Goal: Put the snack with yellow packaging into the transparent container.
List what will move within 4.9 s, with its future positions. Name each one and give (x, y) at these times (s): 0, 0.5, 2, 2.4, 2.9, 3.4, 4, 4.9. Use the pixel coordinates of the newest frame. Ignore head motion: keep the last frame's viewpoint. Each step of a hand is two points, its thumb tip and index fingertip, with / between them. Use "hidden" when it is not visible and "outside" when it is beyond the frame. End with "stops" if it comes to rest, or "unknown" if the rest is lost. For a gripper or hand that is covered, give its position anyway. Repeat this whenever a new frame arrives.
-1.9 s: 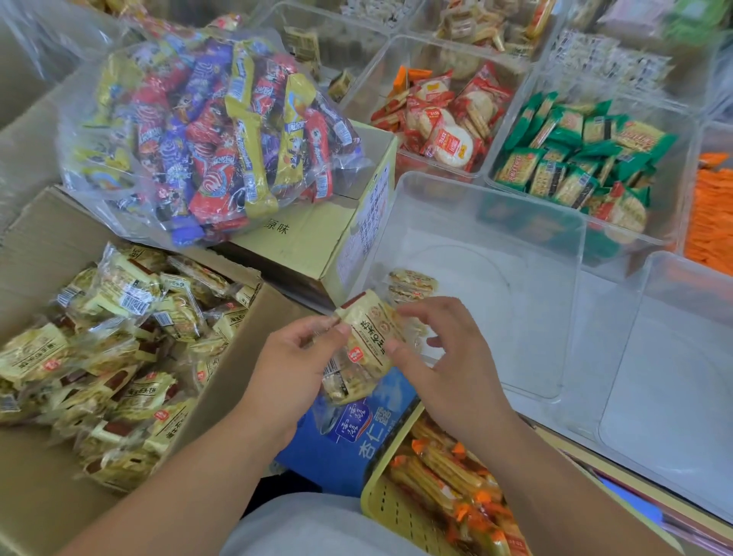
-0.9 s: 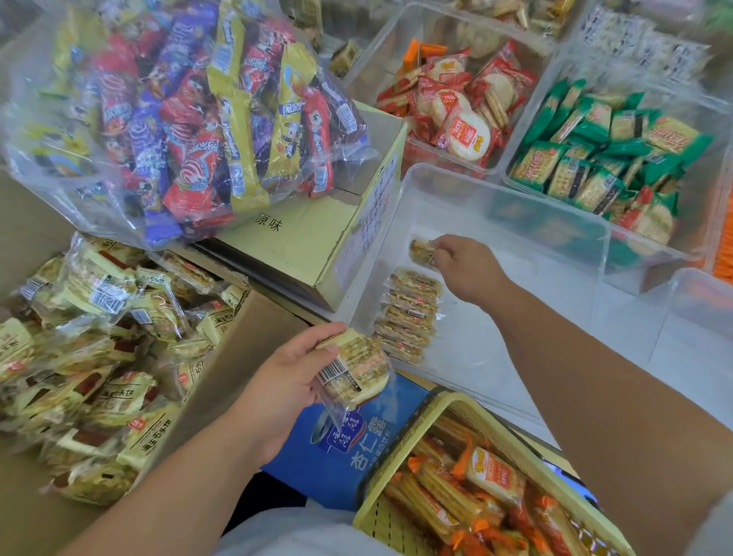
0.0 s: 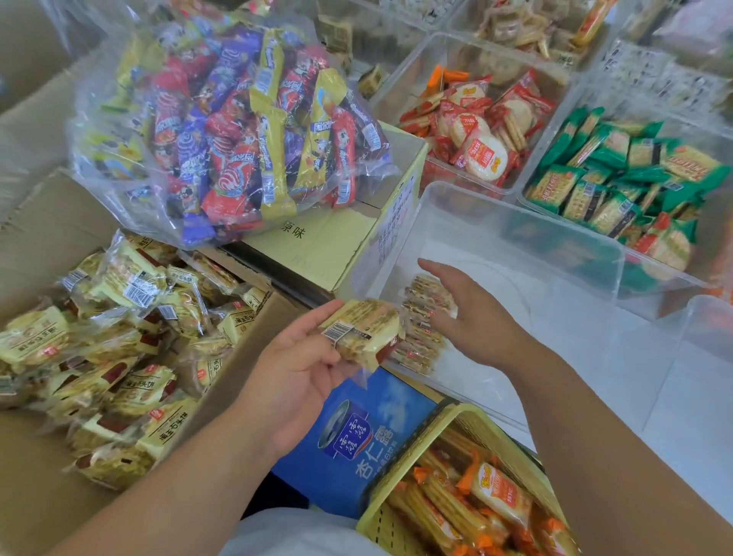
yellow cracker packet: (363, 331) (404, 363) (422, 273) (434, 273) stops
yellow cracker packet: hidden hidden hidden hidden hidden hidden (100, 474) (16, 413)
yellow cracker packet: hidden hidden hidden hidden hidden hidden (116, 401) outside
left hand: (338, 358)/(347, 307) (377, 338)/(382, 344) (395, 363)/(362, 292) (400, 371)/(370, 295) (123, 423)/(120, 378) (89, 440)/(135, 371) (79, 431)/(107, 416) outside
right hand: (430, 313)/(416, 260) (425, 354)/(414, 332) (426, 274)/(425, 260) (414, 268)/(430, 251) (96, 446)/(131, 399) (111, 465)/(171, 411) (78, 511)/(119, 428) outside/(50, 404)

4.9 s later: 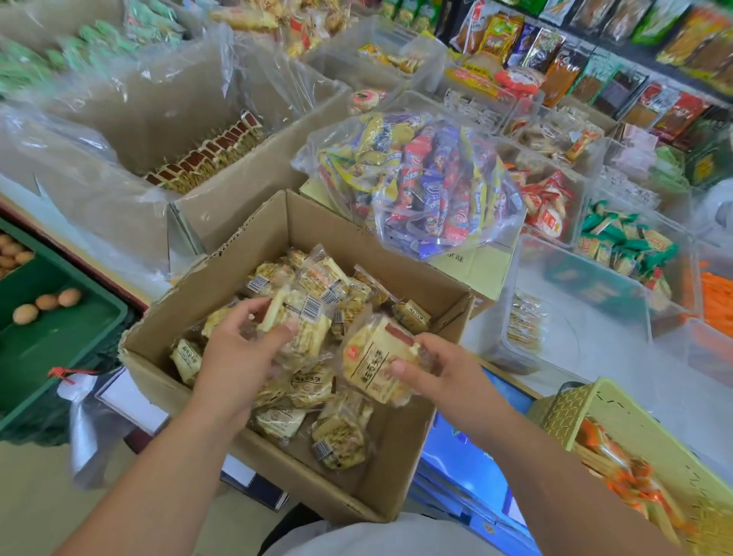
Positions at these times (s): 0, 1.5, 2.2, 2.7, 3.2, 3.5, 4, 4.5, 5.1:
yellow cracker packet: (381, 359) (641, 318) (596, 284) (530, 280) (524, 288) (534, 287) stops
yellow cracker packet: (295, 323) (525, 337) (529, 326) (513, 333) (514, 332) (513, 330) (547, 319) (557, 328) (569, 301)
yellow cracker packet: hidden hidden hidden hidden hidden hidden (555, 303) (570, 310) (538, 320)
left hand: (297, 320)/(282, 298) (560, 324)/(523, 311) (562, 309)/(527, 303) (538, 316)/(507, 312) (539, 315)/(505, 312) (541, 312)/(504, 311) (585, 306)/(552, 293) (598, 324)/(569, 305) (542, 321)/(528, 305)
right hand: (388, 362)/(393, 356) (615, 348)/(627, 330) (584, 301)/(589, 289) (530, 291)/(517, 276) (528, 294)/(509, 285) (527, 296)/(517, 277) (576, 330)/(571, 297) (583, 346)/(582, 299) (579, 300)/(578, 286)

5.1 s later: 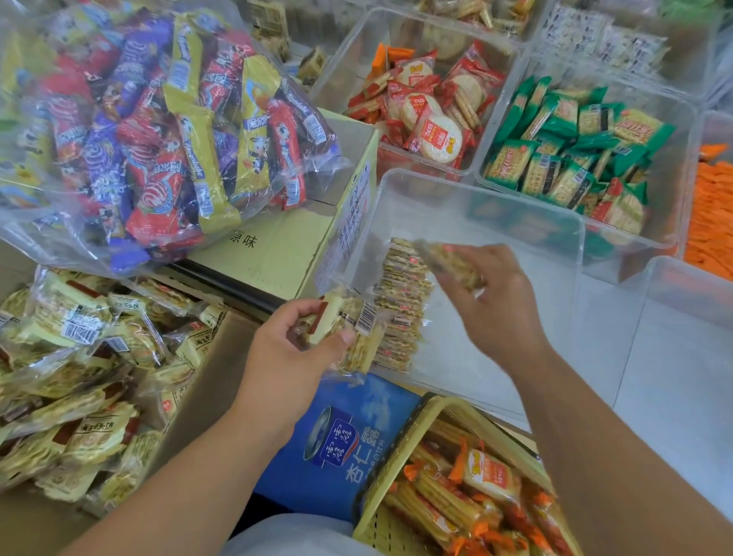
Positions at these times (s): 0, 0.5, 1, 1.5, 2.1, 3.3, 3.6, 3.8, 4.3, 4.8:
yellow cracker packet: (450, 266) (418, 231) (410, 242) (406, 239) stops
yellow cracker packet: (347, 328) (335, 324) (335, 326) (327, 324) (391, 343) (364, 282) (412, 206) (409, 209) (407, 224) (414, 223)
yellow cracker packet: hidden hidden hidden hidden (329, 379) (347, 337) (343, 341) (338, 349) (333, 371) (338, 391)
left hand: (352, 330)/(333, 305) (334, 328)/(321, 307) (335, 329)/(322, 307) (311, 322)/(313, 309) (307, 321)/(335, 335) (334, 277)/(350, 296) (335, 303)/(342, 304) (328, 310)/(334, 313) (323, 330)/(331, 337) (337, 346)/(336, 309)
right hand: (437, 275)/(442, 249) (424, 240)/(418, 227) (414, 237)/(409, 234) (393, 250)/(400, 224) (418, 335)/(379, 324) (377, 322)/(368, 276) (434, 230)/(427, 205) (433, 220)/(420, 203) (420, 226)/(413, 215) (459, 230)/(440, 234)

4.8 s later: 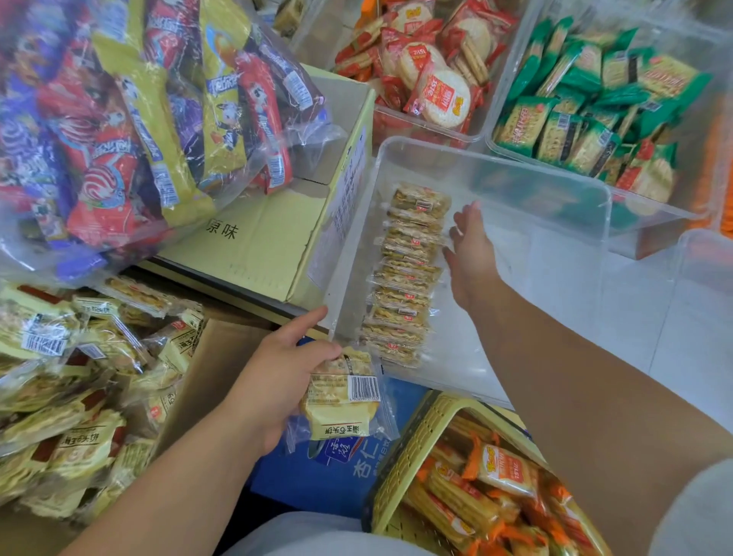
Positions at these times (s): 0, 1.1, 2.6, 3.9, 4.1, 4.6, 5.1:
yellow cracker packet: (342, 395) (409, 390) (440, 361) hidden hidden hidden hidden
left hand: (338, 345)/(335, 303) (354, 324)/(380, 356) (367, 358)/(322, 303) outside outside (38, 458)/(37, 370) outside
right hand: (469, 205)/(446, 210) (417, 384)/(402, 357) (448, 358)/(432, 348) (29, 537)/(101, 471) (47, 523)/(129, 463) (53, 523)/(133, 464) (70, 509)/(131, 468)

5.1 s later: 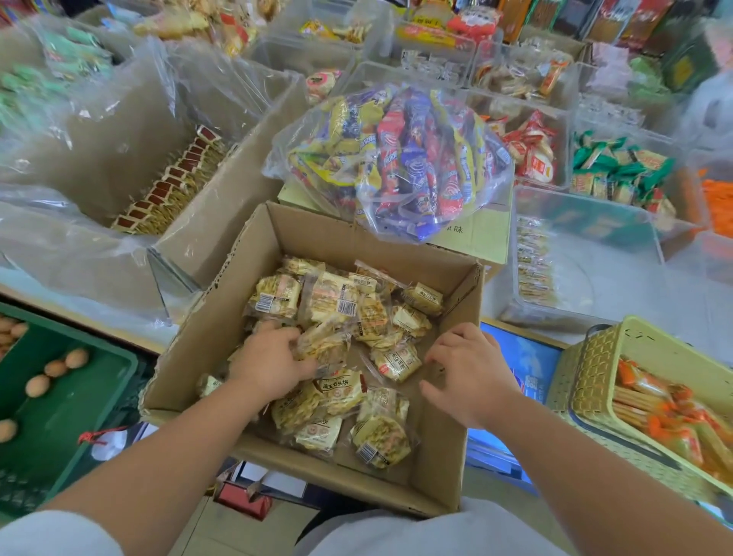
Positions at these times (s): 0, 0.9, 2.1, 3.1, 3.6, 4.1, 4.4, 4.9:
yellow cracker packet: (324, 342) (469, 338) (617, 291) (564, 312) (561, 314) hidden hidden hidden
yellow cracker packet: hidden (437, 305) (598, 303) (557, 294) (571, 290) (603, 297) (619, 279) (616, 273)
yellow cracker packet: hidden hidden (613, 331) (572, 331) (586, 327) (613, 334) (615, 330) (601, 325)
left hand: (318, 363)/(305, 350) (495, 350)/(422, 302) (595, 266)/(584, 275) (558, 286)/(544, 292) (555, 279)/(563, 281) (582, 269)/(591, 270) (588, 257)/(601, 290) (594, 277)/(578, 285)
right hand: (419, 379)/(427, 370) (491, 334)/(474, 303) (657, 306)/(668, 271) (575, 305)/(563, 303) (574, 309)/(556, 304) (618, 320)/(604, 275) (644, 294)/(615, 272) (652, 272)/(631, 288)

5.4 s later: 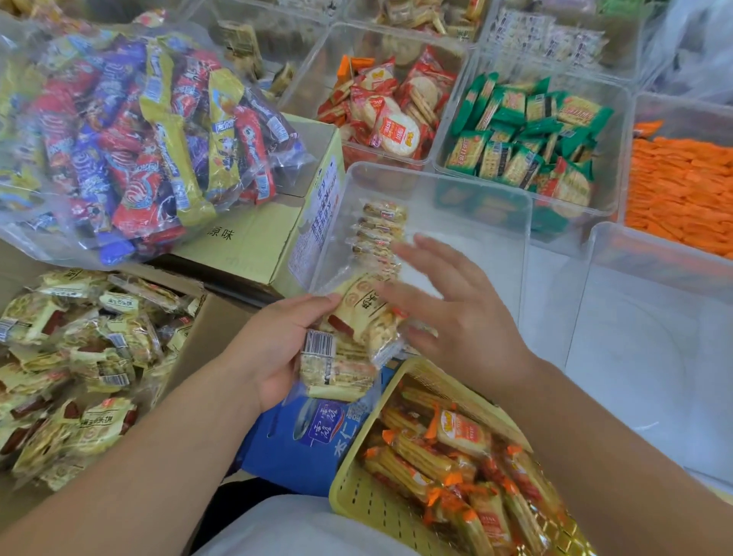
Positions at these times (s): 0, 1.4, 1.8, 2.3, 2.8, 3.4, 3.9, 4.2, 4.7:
yellow cracker packet: (366, 310) (400, 316) stops
yellow cracker packet: (337, 366) (321, 355) (321, 323) (358, 319) (368, 296) (425, 298) (402, 301) (393, 301) (393, 301)
left hand: (342, 302)/(354, 311) (311, 332)/(327, 317) (299, 325)/(311, 295) (303, 289)/(346, 317) (374, 318)/(356, 289) (356, 348)/(311, 285) (346, 349)/(312, 287) (307, 371)/(303, 327) (49, 429)/(47, 384)
right hand: (399, 317)/(380, 268) (405, 326)/(393, 302) (402, 325)/(400, 288) (381, 295)/(386, 320) (375, 318)/(382, 283) (425, 301)/(429, 301) (404, 300)/(406, 290) (376, 290)/(389, 279) (50, 481)/(87, 447)

